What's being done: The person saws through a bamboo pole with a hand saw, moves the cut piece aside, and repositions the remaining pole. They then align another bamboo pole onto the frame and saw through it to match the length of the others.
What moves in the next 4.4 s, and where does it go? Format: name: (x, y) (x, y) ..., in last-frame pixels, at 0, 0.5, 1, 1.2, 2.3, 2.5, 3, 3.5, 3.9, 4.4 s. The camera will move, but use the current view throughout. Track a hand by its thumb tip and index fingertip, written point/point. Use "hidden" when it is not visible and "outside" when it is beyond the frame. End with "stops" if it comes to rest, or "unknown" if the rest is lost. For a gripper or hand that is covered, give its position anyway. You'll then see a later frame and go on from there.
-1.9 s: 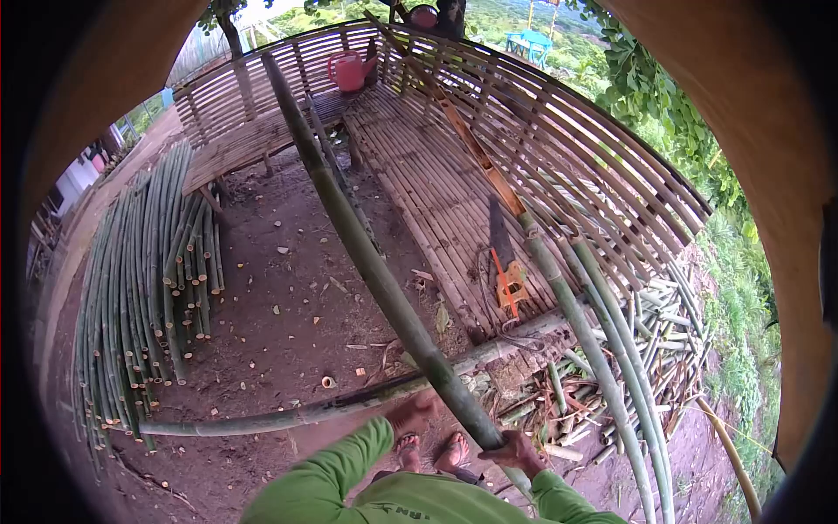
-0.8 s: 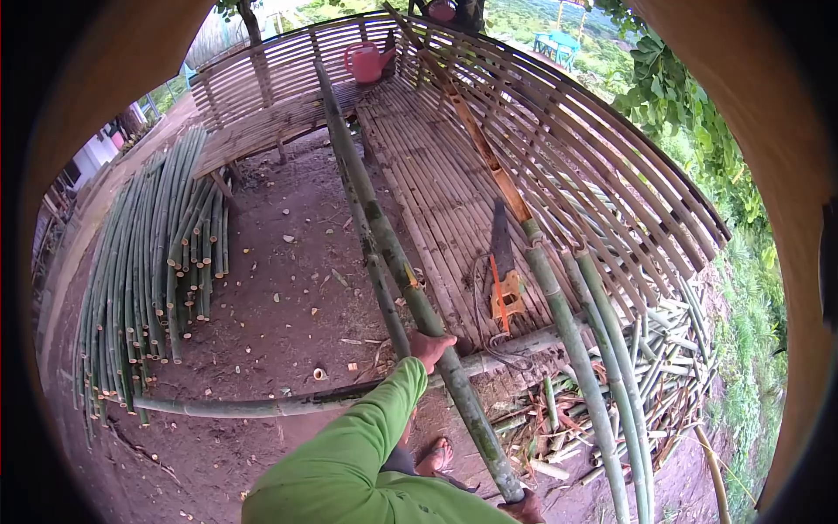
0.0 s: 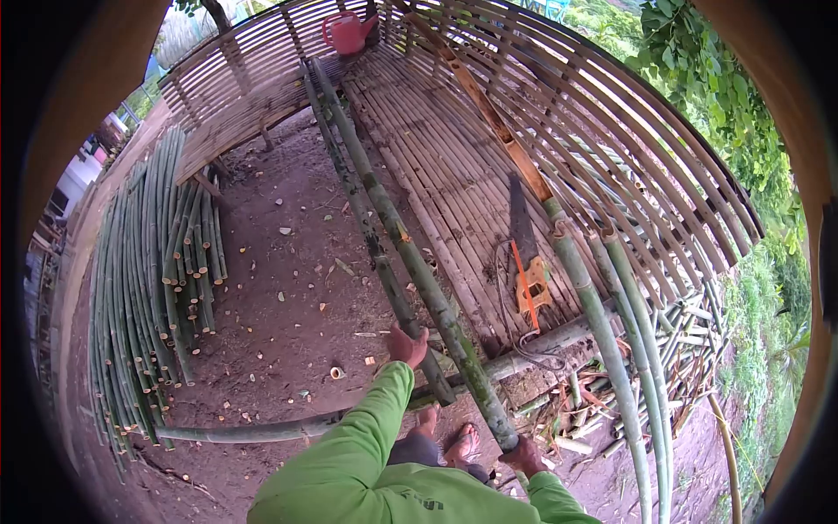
thick mossy bamboo pole: (409, 249) (430, 282) (445, 287) (446, 288) (372, 304) (373, 306) (375, 304) (376, 311) (375, 313) (380, 324)
thin dark bamboo pole: (373, 246) (391, 273) (360, 269) stops
bow saw with orange blade: (517, 299) (517, 299) (517, 299) (521, 299) (397, 423) (402, 428) (411, 427) (433, 422) (371, 447) (378, 447)
left hand: (424, 331)/(401, 328) (430, 330)/(416, 324) (542, 356)/(540, 370) (540, 342)/(547, 352) (335, 454)/(338, 446) (344, 458)/(346, 447) (358, 454)/(349, 451) (385, 440)/(378, 438) (312, 469)/(306, 466) (324, 466)/(319, 463)
right hand: (498, 460)/(513, 445) (499, 451)/(510, 439) (497, 447)/(512, 435) (498, 445)/(510, 432) (433, 460)/(456, 449) (428, 451)/(453, 446) (433, 418)/(442, 426) (432, 425)/(446, 431) (420, 445)/(434, 438) (419, 452)/(428, 445)

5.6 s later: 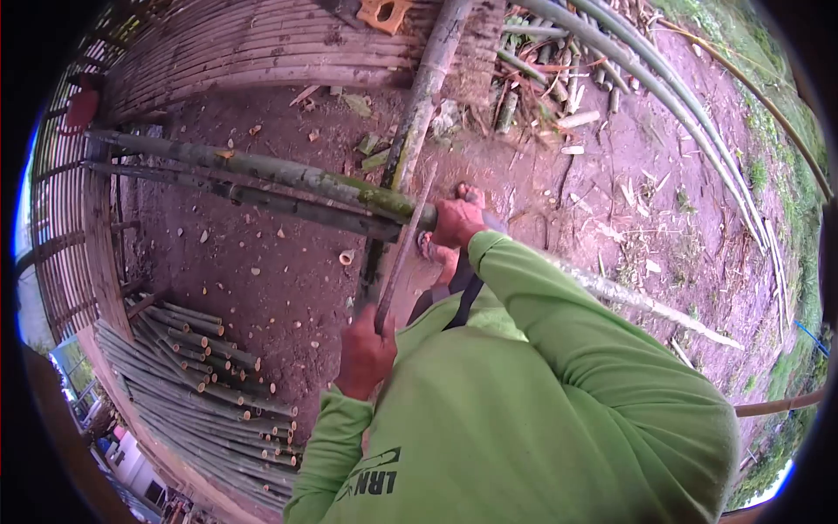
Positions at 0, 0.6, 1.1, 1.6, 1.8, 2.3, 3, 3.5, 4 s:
thick mossy bamboo pole: (264, 169) (258, 185) (257, 182) (257, 177) (256, 178) (238, 175) stops
tapered green bamboo pole: hidden hidden hidden hidden hidden hidden (512, 256) (382, 224) (343, 213)
bow saw with orange blade: (409, 242) (409, 253) (400, 262) (396, 288) (410, 225) (418, 206) (304, 316) (301, 349) (306, 364)
left hand: (391, 311)/(383, 313) (396, 327)/(387, 322) (394, 333)/(385, 327) (391, 359)/(382, 351) (407, 284)/(398, 279) (417, 259)/(411, 254) (342, 382)/(351, 391) (338, 400)/(351, 402) (343, 410)/(358, 408)
right hand: (441, 232)/(443, 220) (437, 255)/(440, 241) (434, 237)/(440, 215) (431, 238)/(438, 218) (434, 236)/(438, 212) (436, 231)/(442, 209) (419, 229)/(418, 198) (486, 270)/(486, 222) (469, 272)/(469, 244)

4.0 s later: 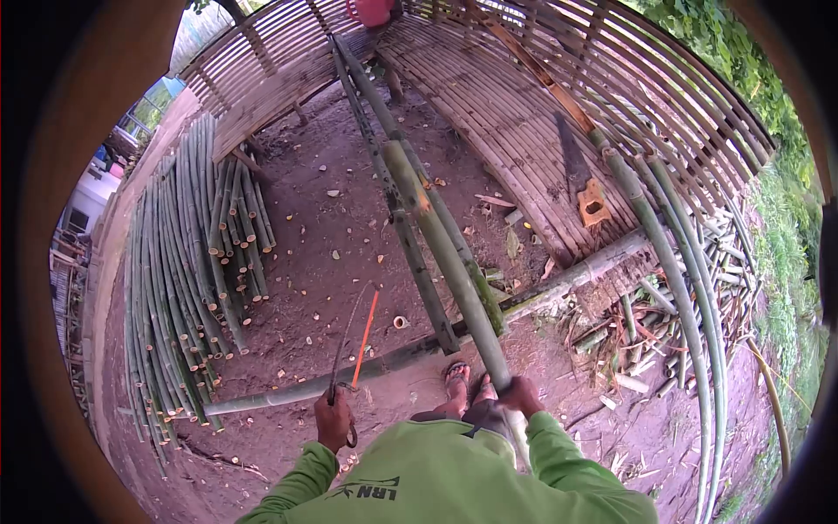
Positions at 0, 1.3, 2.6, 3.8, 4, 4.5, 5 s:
tapered green bamboo pole: (465, 295) (407, 195) (413, 255) (424, 246) (426, 248) (433, 247) (435, 247)
bow saw with orange blade: (355, 338) (338, 334) (375, 347) (434, 360) (456, 358) (437, 366) (445, 362)
left hand: (339, 387)/(346, 398) (324, 377)/(331, 389) (306, 384)/(297, 388) (376, 385)/(370, 380) (404, 380)/(397, 376) (382, 388)/(376, 387) (386, 386)/(381, 383)
right hand: (495, 402)/(509, 388) (431, 262)/(446, 237) (458, 367)/(473, 376) (468, 352)/(469, 369) (466, 354)/(468, 371) (476, 371)/(480, 368) (478, 369)/(482, 367)

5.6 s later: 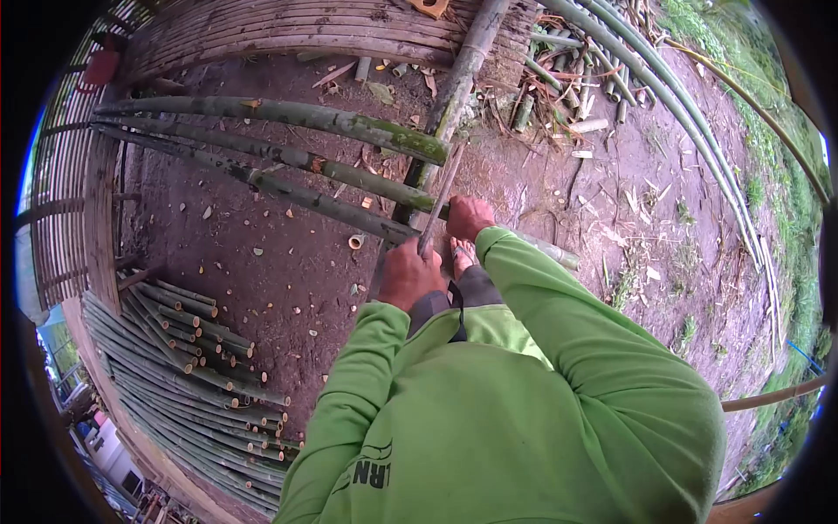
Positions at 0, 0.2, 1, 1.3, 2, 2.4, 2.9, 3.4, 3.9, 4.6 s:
tapered green bamboo pole: (296, 159) (293, 164) (317, 133) (317, 132) (314, 136) (305, 141) (269, 93) stops
short bamboo offcut: hidden hidden hidden hidden hidden hidden (466, 195) (582, 179) outside hidden
bow saw with orange blade: (441, 196) (440, 206) (465, 180) (457, 217) (449, 224) (458, 191) (459, 189) (474, 173) (416, 21) (371, 3)
left hand: (430, 242)/(422, 243) (433, 253)/(423, 254) (460, 229)/(448, 234) (445, 281)/(432, 287) (435, 297)/(425, 299) (454, 238)/(441, 237) (456, 236)/(444, 235) (439, 257)/(436, 245) (433, 63)/(433, 84) (431, 29)/(418, 23)
right hand: (457, 220)/(458, 212) (453, 231)/(454, 224) (473, 207)/(473, 203) (472, 206)/(473, 201) (471, 211)/(471, 203) (467, 207)/(469, 201) (467, 211)/(472, 206) (588, 193)/(587, 184) outside (601, 187)/(602, 178)

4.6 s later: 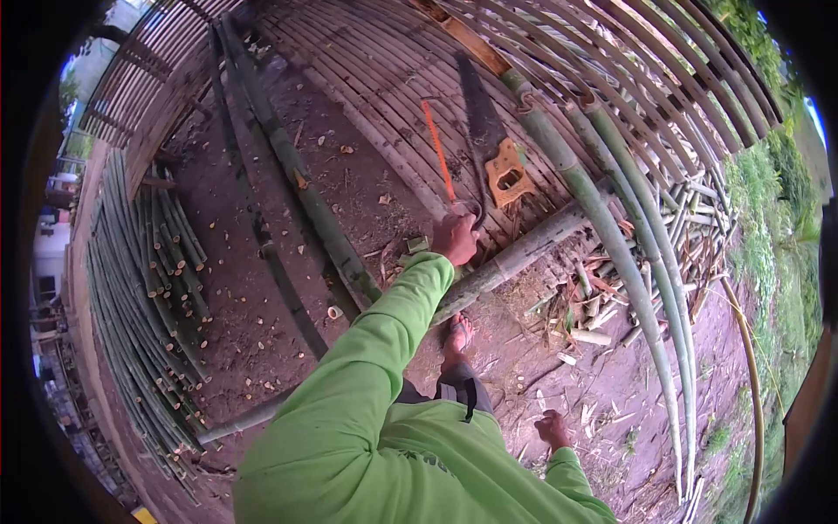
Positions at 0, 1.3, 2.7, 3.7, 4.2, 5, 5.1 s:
thick mossy bamboo pole: (304, 190) (297, 181) (228, 281) (157, 385) (140, 409) hidden hidden
tapered green bamboo pole: (312, 242) (248, 218) (190, 328) (141, 414) (129, 427) hidden hidden
left hand: (475, 231)/(470, 215) (280, 321)/(282, 324) (250, 370)/(275, 351) (214, 444)/(220, 430) (203, 464)/(203, 461) (244, 449)/(238, 448) (268, 450)/(263, 445)
right hand: (532, 423)/(541, 415) (356, 350)/(368, 296) (483, 454)/(484, 427) (206, 444)/(198, 416) (227, 422)/(230, 403) (270, 417)/(278, 398) (295, 426)/(305, 407)

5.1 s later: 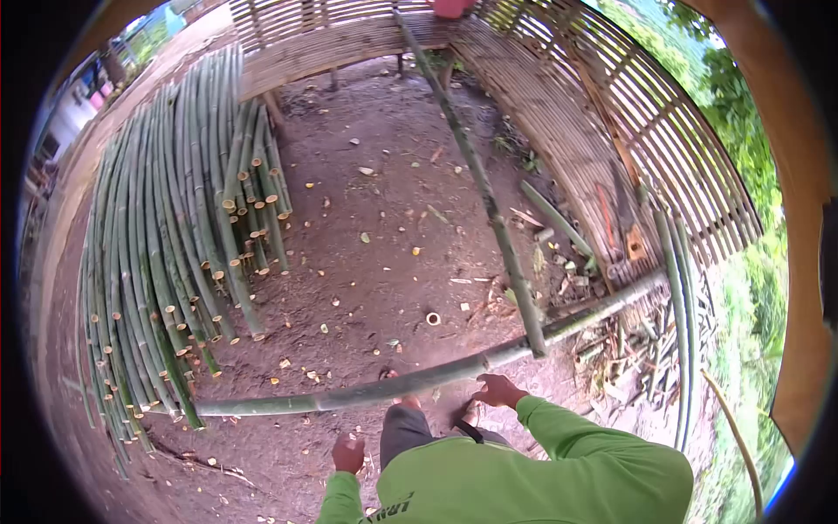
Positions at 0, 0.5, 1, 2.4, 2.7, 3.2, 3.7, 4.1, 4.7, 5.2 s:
thin dark bamboo pole: (484, 194) (491, 208) (516, 196) (533, 193) stops
long smooth green bamboo pole: (678, 314) (678, 314) (678, 314) (656, 294) (664, 272) (571, 210) (628, 200) (634, 211) (586, 185) (576, 183)
left hand: (362, 442)/(349, 435) (553, 345)/(538, 355) (592, 317)/(576, 321) (672, 347)/(664, 348) (663, 250)/(657, 253) (630, 240)/(608, 239) (655, 246)/(652, 257) (660, 257)/(642, 250) (615, 225)/(605, 229) (595, 212)/(583, 217)
right hand: (473, 397)/(479, 379) (594, 439)/(601, 437) (604, 447)/(604, 447) (663, 384)/(664, 371) (680, 380)/(688, 352) (640, 408)/(644, 394) (668, 395)/(661, 382) (649, 387)/(650, 374) (627, 387)/(633, 375) (629, 368)/(633, 361)

